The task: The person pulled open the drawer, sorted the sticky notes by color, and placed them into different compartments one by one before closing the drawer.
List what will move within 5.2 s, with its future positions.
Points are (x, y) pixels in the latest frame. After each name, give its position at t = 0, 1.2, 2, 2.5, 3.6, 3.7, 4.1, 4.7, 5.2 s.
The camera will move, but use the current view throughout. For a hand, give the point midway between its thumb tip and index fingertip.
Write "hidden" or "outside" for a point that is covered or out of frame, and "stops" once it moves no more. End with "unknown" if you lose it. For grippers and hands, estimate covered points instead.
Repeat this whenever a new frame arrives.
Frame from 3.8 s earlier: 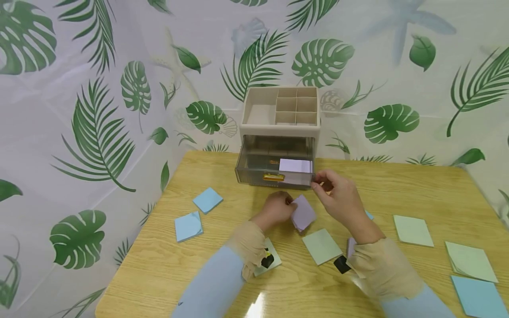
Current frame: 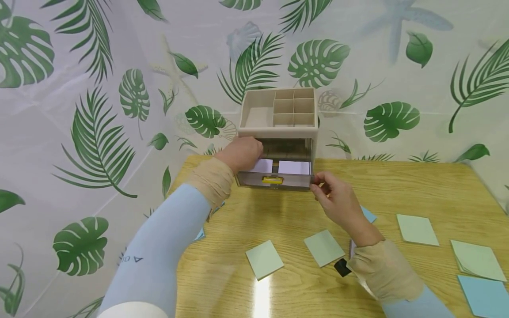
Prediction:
purple sticky note pad: (352, 248) (352, 248) (352, 248) (352, 248) (357, 271) (357, 271) (355, 270) (354, 269) (350, 259)
left hand: (263, 157) (263, 152) (249, 174) (249, 177) stops
right hand: (315, 183) (336, 193) (365, 230) (369, 239) (367, 246) (367, 247) (367, 246) (366, 243) (364, 230)

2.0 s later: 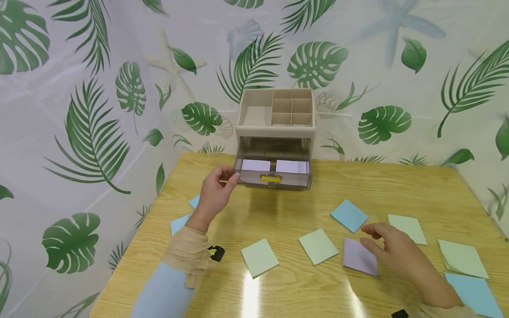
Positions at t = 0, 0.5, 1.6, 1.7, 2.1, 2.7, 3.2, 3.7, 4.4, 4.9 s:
purple sticky note pad: (360, 256) (360, 256) (361, 261) (361, 260) (360, 260) (360, 258) (360, 246) (361, 233) (347, 202) (315, 168)
right hand: (359, 229) (362, 237) (360, 245) (360, 245) (360, 245) (359, 242) (358, 229) (359, 218) (349, 187) (320, 153)

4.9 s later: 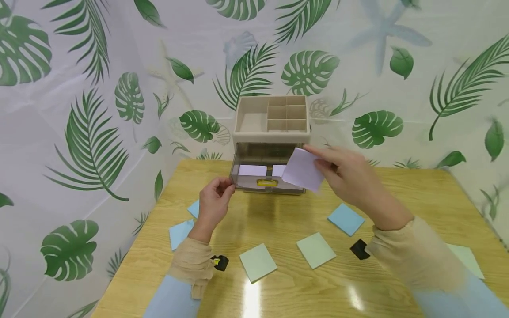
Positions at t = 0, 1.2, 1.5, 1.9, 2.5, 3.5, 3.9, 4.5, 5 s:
purple sticky note pad: (305, 170) (261, 160) (257, 162) (251, 163) (250, 166) (253, 163) stops
right hand: (314, 156) (265, 150) (263, 154) (258, 157) (260, 162) (292, 151) (317, 173) (308, 189) (309, 184)

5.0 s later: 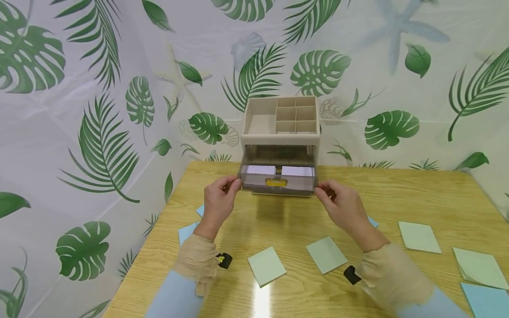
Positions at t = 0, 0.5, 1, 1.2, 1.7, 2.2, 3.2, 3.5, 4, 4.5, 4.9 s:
translucent drawer with yellow handle: (277, 178) (278, 173) (279, 163) (280, 159) (280, 155) stops
left hand: (250, 178) (251, 174) (255, 165) (255, 161) (255, 156) (256, 156) (285, 139) stops
right hand: (319, 187) (319, 181) (319, 168) (318, 165) (319, 154) (318, 153) (295, 187) (294, 186) (293, 176) (285, 170) (285, 171)

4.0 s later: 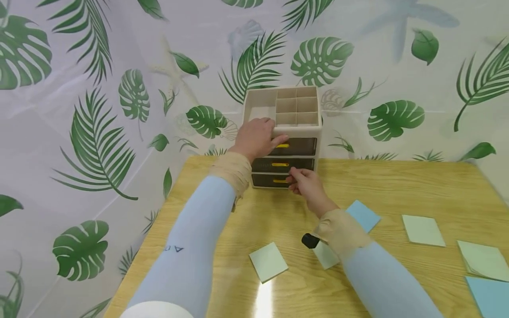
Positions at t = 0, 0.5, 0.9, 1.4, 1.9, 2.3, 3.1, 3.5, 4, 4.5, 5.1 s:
translucent drawer with yellow handle: (281, 164) (280, 165) (281, 164) (279, 167) (280, 172) (280, 181) (279, 187) stops
left hand: (285, 138) (284, 138) (285, 137) (284, 135) (284, 135) (285, 134) (284, 135) (285, 135) (271, 128) (248, 176) (250, 194)
right hand: (294, 170) (286, 165) (286, 165) (287, 169) (286, 177) (285, 189) (284, 198) (285, 198) (304, 204) (341, 210) (341, 228)

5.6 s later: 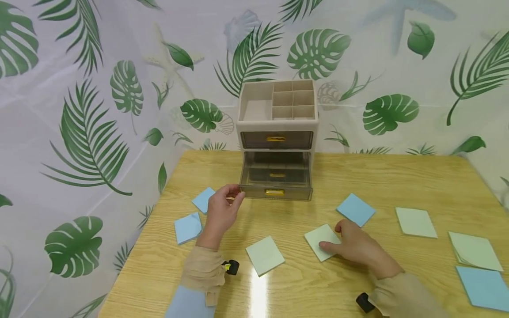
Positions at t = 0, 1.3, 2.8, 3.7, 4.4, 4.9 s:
green sticky note pad: (323, 242) (330, 248) (294, 177) (261, 173) (263, 179) (260, 182)
right hand: (330, 231) (334, 233) (313, 161) (276, 160) (277, 167) (277, 170)

